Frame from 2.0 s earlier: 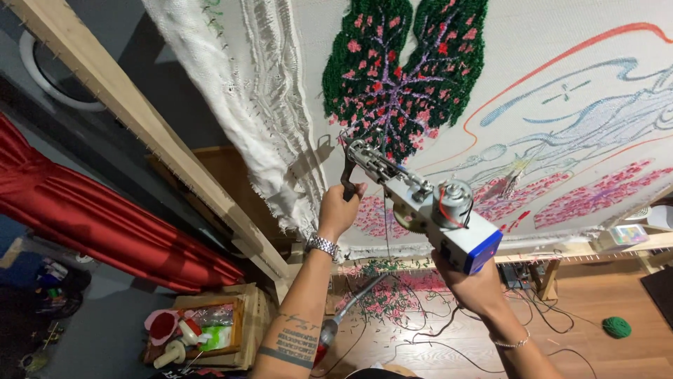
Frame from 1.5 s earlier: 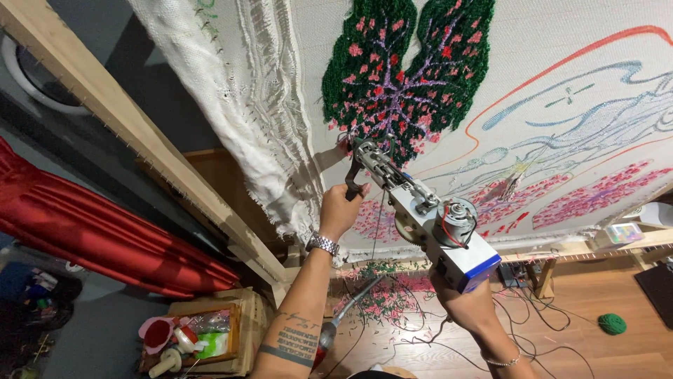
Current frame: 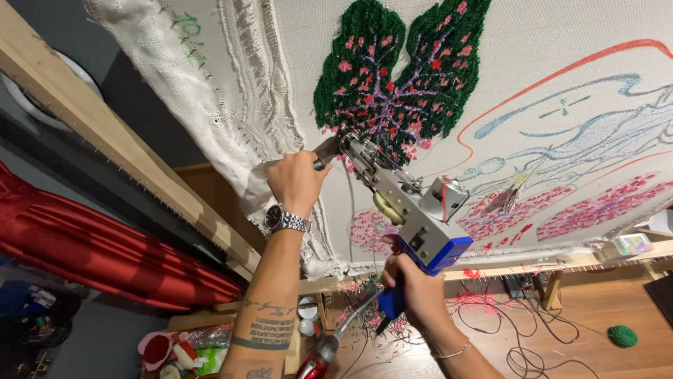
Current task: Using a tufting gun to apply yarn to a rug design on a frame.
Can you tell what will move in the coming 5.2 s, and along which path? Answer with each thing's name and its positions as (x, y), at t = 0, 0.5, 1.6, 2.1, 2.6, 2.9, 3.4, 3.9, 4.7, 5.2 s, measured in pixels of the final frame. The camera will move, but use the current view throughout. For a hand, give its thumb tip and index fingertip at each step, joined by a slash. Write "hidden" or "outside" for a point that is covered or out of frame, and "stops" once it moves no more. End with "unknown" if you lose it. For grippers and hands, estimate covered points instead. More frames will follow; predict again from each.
silver and blue tufting gun: (410, 208) (407, 211) (443, 226) (453, 228) (440, 215) (420, 201) (410, 208) (413, 206) (443, 210) (469, 219)
left hand: (330, 168)/(315, 168) (328, 164)/(313, 167) (381, 189)/(382, 192) (397, 205)/(386, 207) (393, 201)/(394, 205) (380, 188)/(377, 192) (336, 170)/(319, 175) (338, 168)/(322, 170) (375, 185)/(379, 185) (411, 201)/(402, 203)
right hand: (395, 257)/(386, 240) (388, 259)/(384, 244) (443, 285)/(433, 262) (459, 291)/(446, 270) (442, 274)/(429, 256) (417, 255)/(411, 242) (392, 258)/(385, 243) (398, 257)/(392, 242) (440, 269)/(425, 246) (470, 284)/(452, 258)

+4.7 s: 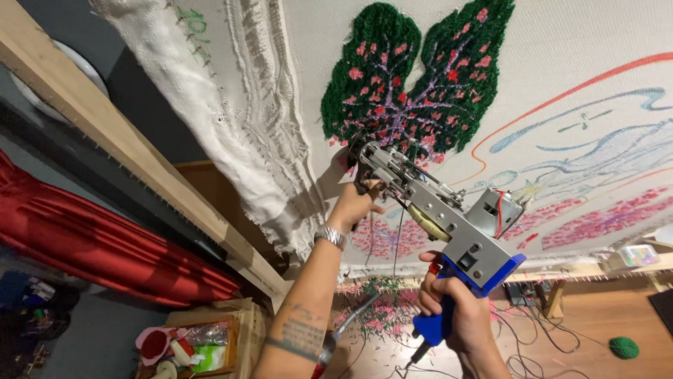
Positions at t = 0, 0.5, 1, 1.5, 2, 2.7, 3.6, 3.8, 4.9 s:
silver and blue tufting gun: (444, 219) (471, 230) (454, 224) (431, 212) (413, 220) (419, 218) (469, 240) (477, 240) (523, 244)
left hand: (375, 190)/(380, 190) (411, 207)/(402, 209) (398, 203)/(390, 200) (384, 191)/(379, 194) (349, 179)/(325, 188) (354, 175)/(330, 178) (411, 209)/(399, 206) (413, 202)/(412, 202) (357, 147)/(357, 141)
right hand: (439, 283)/(424, 257) (469, 300)/(452, 271) (450, 288)/(434, 265) (423, 270)/(415, 252) (392, 271)/(385, 254) (401, 273)/(397, 256) (468, 303)/(458, 277) (479, 305)/(468, 278) (518, 318)/(509, 288)

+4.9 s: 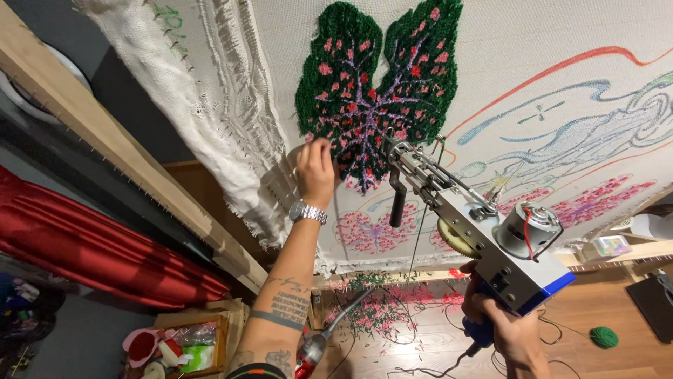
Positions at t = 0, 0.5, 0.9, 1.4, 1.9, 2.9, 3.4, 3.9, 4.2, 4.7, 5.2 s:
silver and blue tufting gun: (478, 232) (478, 235) (463, 244) (444, 231) (437, 228) (385, 232) (364, 226) (354, 225) stops
left hand: (327, 147)/(327, 142) (332, 176)/(330, 174) (353, 193)/(356, 186) (380, 221)/(387, 215) (386, 221)/(378, 219) (335, 207)/(334, 212) (316, 204)/(320, 208) (295, 201)/(285, 200) (291, 200)/(280, 198) (291, 196)/(279, 196) (289, 193)/(279, 192)
right hand: (475, 301)/(467, 273) (478, 304)/(471, 280) (473, 311)/(460, 284) (469, 300)/(455, 282) (457, 295)/(444, 276) (394, 295)/(391, 286) (370, 282)/(370, 269) (358, 290)/(360, 279) (357, 291)/(359, 283) (358, 290)/(362, 280) (361, 293)/(366, 282)

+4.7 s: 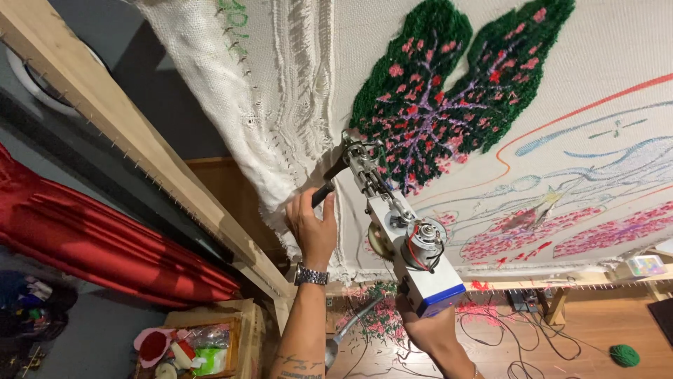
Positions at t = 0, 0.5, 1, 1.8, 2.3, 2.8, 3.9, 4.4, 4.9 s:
silver and blue tufting gun: (397, 230) (400, 229) (396, 226) (410, 226) (410, 228) (404, 220) (449, 221) (487, 237) (501, 243)
left hand: (332, 194)/(319, 193) (332, 192)/(319, 190) (332, 190)/(320, 190) (327, 186)/(309, 179) (327, 186)/(308, 176) (324, 184)/(307, 179) (354, 195)/(332, 184) (363, 142)/(355, 118) (360, 128)/(354, 115)
right hand: (400, 299)/(404, 289) (401, 302)/(407, 291) (401, 301)/(406, 286) (402, 299)/(396, 274) (401, 302)/(399, 277) (407, 296)/(406, 273) (456, 297)/(453, 288) (496, 319)/(494, 303) (506, 329)/(510, 307)

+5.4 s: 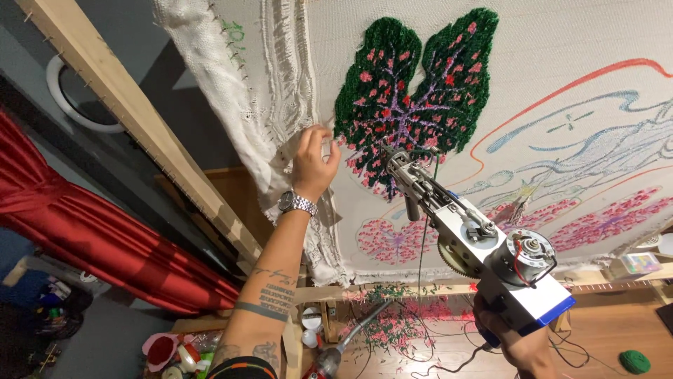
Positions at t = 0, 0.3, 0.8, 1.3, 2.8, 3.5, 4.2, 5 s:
silver and blue tufting gun: (470, 234) (469, 233) (468, 235) (464, 237) (429, 237) (385, 227) (376, 230) (380, 228)
left hand: (332, 139)/(328, 134) (340, 138)/(337, 131) (327, 143)/(323, 141) (341, 143)/(338, 135) (391, 215)/(389, 218) (328, 200)/(321, 201) (314, 189)/(300, 183) (313, 182)/(299, 176)
right hand: (483, 317)/(484, 302) (481, 316)/(483, 302) (483, 318)/(486, 294) (481, 321)/(483, 300) (441, 302)/(440, 294) (386, 290)/(391, 276) (377, 296)/(380, 289) (379, 293)/(382, 286)

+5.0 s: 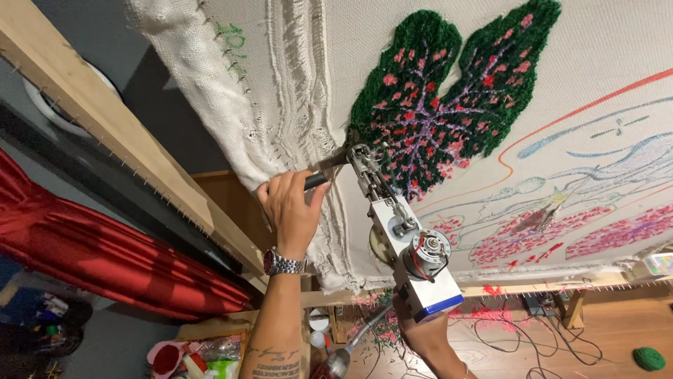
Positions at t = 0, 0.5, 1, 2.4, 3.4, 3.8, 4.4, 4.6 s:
silver and blue tufting gun: (400, 232) (401, 231) (406, 229) (470, 247) (487, 245) (503, 255) (500, 241) (499, 246)
left hand: (328, 183)/(312, 176) (328, 181)/(312, 174) (327, 177)/(310, 170) (374, 182)/(363, 166) (343, 139)/(338, 139) (341, 139)/(336, 139) (345, 166)/(330, 152) (348, 171)/(335, 154)
right hand: (397, 298)/(399, 290) (398, 298)/(399, 282) (403, 294)/(403, 279) (474, 322)/(474, 309) (490, 330)/(493, 313) (504, 339)/(508, 324) (511, 321)/(510, 299) (513, 327)/(510, 305)

